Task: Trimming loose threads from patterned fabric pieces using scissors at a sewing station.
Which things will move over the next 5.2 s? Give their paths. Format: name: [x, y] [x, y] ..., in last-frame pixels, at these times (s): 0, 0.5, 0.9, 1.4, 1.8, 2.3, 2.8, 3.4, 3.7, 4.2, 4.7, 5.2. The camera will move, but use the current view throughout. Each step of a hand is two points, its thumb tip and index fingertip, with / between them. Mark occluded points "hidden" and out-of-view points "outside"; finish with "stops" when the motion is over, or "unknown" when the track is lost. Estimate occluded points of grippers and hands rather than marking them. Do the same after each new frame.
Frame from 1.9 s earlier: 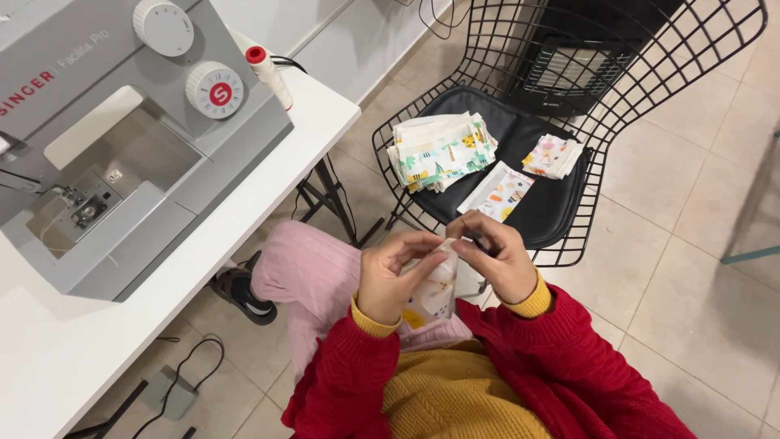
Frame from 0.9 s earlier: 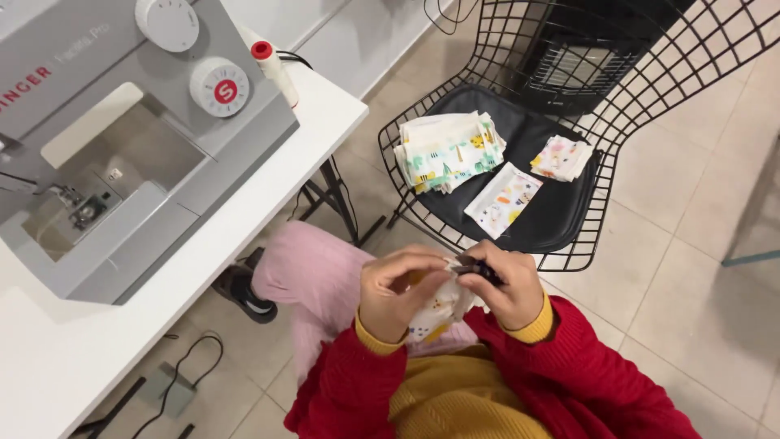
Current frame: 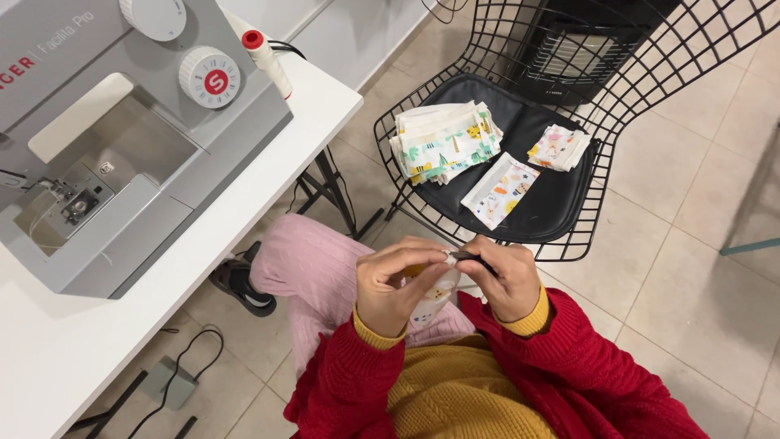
white patterned fabric piece: [434, 293] [437, 293] [440, 280] [442, 244] [439, 226] [464, 262] [465, 238] [453, 246] [451, 247] [453, 246] [454, 247] [459, 245]
dark thread snips: [472, 260] [472, 261] [497, 236] [503, 226] [496, 224] [499, 223] [521, 216] [476, 257] stops
left hand: [444, 268]/[444, 257] [446, 266]/[447, 257] [437, 261]/[439, 254] [388, 232]/[389, 225] [446, 245]/[427, 200] [445, 245]/[443, 227] [435, 247]/[439, 241] [440, 252]/[443, 242] [440, 252]/[443, 242] [443, 254]/[445, 243] [444, 252]/[446, 241] [449, 252]/[450, 241]
right hand: [458, 263]/[460, 258] [460, 264]/[464, 262] [476, 249]/[470, 216] [476, 237]/[475, 232] [468, 237]/[468, 226] [474, 238]/[475, 226] [497, 214]/[506, 190] [458, 265]/[465, 255] [458, 262]/[463, 260] [461, 261]/[468, 262] stops

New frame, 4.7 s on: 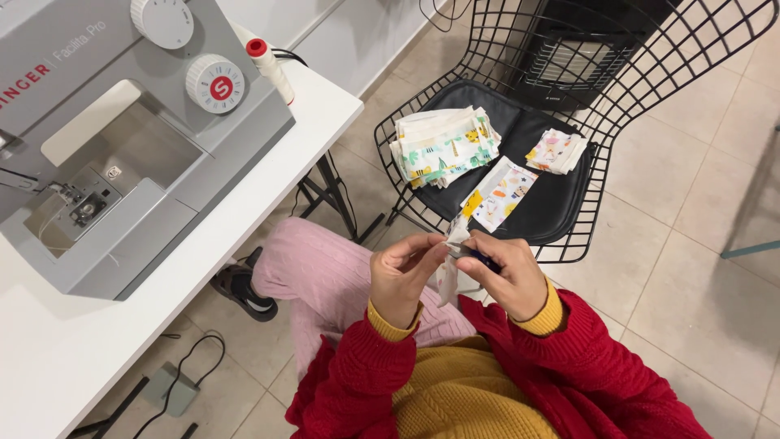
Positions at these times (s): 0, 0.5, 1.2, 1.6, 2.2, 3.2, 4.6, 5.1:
white patterned fabric piece: [452, 246] [457, 243] [453, 241] [442, 239] [448, 242] [439, 234] [443, 239] [450, 244]
dark thread snips: [473, 255] [476, 253] [489, 242] [505, 250] [484, 251] [540, 240] [473, 253] [471, 256]
left hand: [442, 251]/[444, 240] [447, 250]/[448, 240] [443, 247]/[444, 239] [432, 243]/[431, 234] [438, 247]/[439, 237] [432, 239]/[432, 232] [427, 242]/[431, 231] [438, 247]/[442, 237]
right hand: [459, 260]/[468, 261] [461, 258]/[471, 257] [487, 248]/[485, 253] [486, 251]/[493, 252] [461, 261]/[473, 250] [508, 225]/[510, 220] [454, 260]/[462, 258] [455, 263]/[456, 258]

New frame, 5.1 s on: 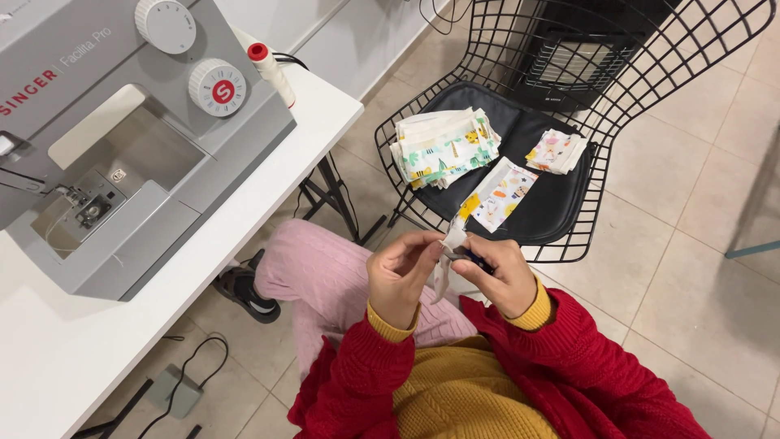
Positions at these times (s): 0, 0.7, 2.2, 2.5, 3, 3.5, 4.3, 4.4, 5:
white patterned fabric piece: [450, 245] [455, 249] [457, 236] [467, 213] [439, 149] stops
white patterned fabric piece: [501, 194] [501, 194] [501, 194] [501, 194] [501, 194] [501, 194] [439, 231] [437, 235] [464, 223]
dark thread snips: [470, 257] hidden [487, 244] [520, 175] [487, 124] [474, 175] [451, 262] [449, 267] [503, 206]
left hand: [438, 249]/[441, 238] [446, 252]/[446, 240] [445, 238]/[441, 225] [450, 243]/[447, 230] [406, 169]/[395, 156] [377, 204]/[372, 194] [421, 232]/[426, 230] [417, 231]/[419, 226] [449, 237]/[450, 224]
right hand: [455, 264]/[456, 259] [466, 259]/[465, 275] [476, 241]/[460, 222] [502, 172]/[508, 166] [475, 122]/[484, 121] [462, 238]/[469, 213] [449, 271]/[440, 253] [446, 277]/[439, 260] [485, 220]/[494, 236]

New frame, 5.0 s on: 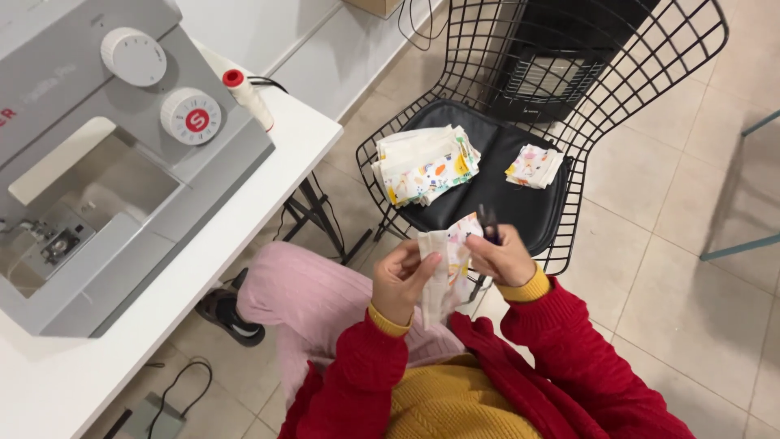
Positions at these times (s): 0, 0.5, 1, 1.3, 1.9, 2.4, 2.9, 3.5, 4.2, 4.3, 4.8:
white patterned fabric piece: [447, 262] [477, 282] [423, 268] [423, 264] [432, 271] [439, 280] [451, 289] [465, 347] [455, 298] [470, 311] [473, 309]
dark thread snips: [489, 224] [511, 234] [445, 276] [444, 276] [441, 274] [443, 271] [449, 271] [482, 275] [511, 251] [499, 257] [433, 291]
left hand: [436, 259]/[438, 245] [426, 264]/[428, 257] [409, 260]/[415, 253] [416, 264]/[420, 255] [427, 270]/[429, 258] [435, 274]/[435, 262] [440, 276]/[438, 261] [445, 272]/[439, 262] [409, 259]/[404, 254] [430, 270]/[428, 261] [430, 278]/[456, 271]
right hand: [472, 239]/[482, 254] [476, 244]/[472, 243] [436, 285]/[436, 283] [438, 283]/[439, 288] [451, 281]/[443, 290] [458, 273]/[454, 299] [463, 273]/[457, 299] [456, 279]/[457, 259] [490, 257]/[491, 236] [475, 268]/[472, 234] [397, 330]/[371, 321]

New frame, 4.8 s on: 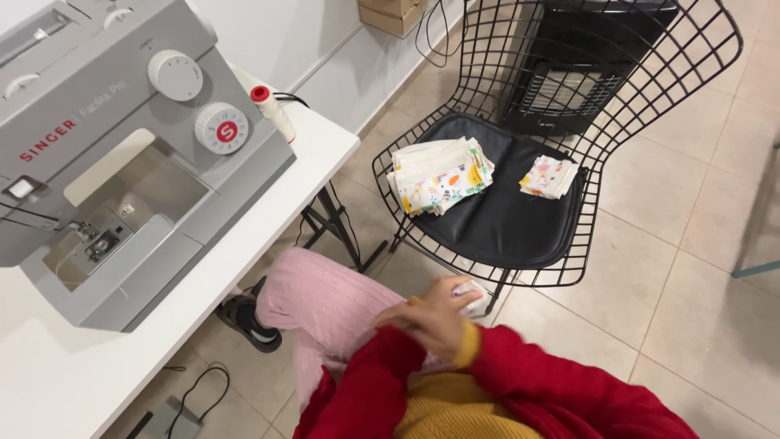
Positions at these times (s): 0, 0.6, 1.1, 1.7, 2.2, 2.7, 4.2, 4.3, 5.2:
white patterned fabric piece: [469, 296] [454, 303] stops
dark thread snips: [439, 289] [389, 316] [392, 310] stops
left hand: [437, 278]/[463, 272] [463, 303]/[460, 299] [467, 305]/[461, 304] [454, 327]/[447, 325] [442, 354]/[436, 351] [453, 348]/[446, 345] [519, 309]/[511, 306] [521, 305]/[513, 303] [498, 227]/[489, 225]
right hand: [402, 326]/[377, 316] [388, 320]/[373, 313] [387, 312]/[373, 312] stops

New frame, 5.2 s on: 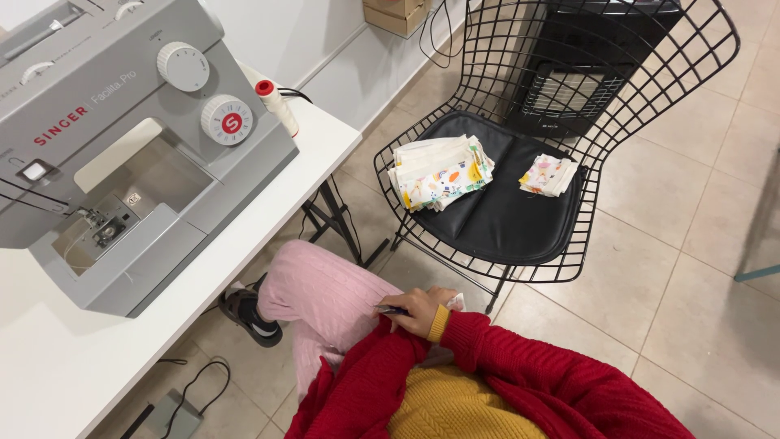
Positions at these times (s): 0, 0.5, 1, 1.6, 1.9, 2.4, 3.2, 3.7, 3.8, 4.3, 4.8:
left hand: [497, 229]/[489, 227] [424, 189]/[418, 190] [362, 183]/[359, 183] [338, 186]/[337, 185] [329, 185]/[328, 185] [322, 185]/[323, 184] [320, 184]/[320, 184] [317, 185]/[319, 183] stops

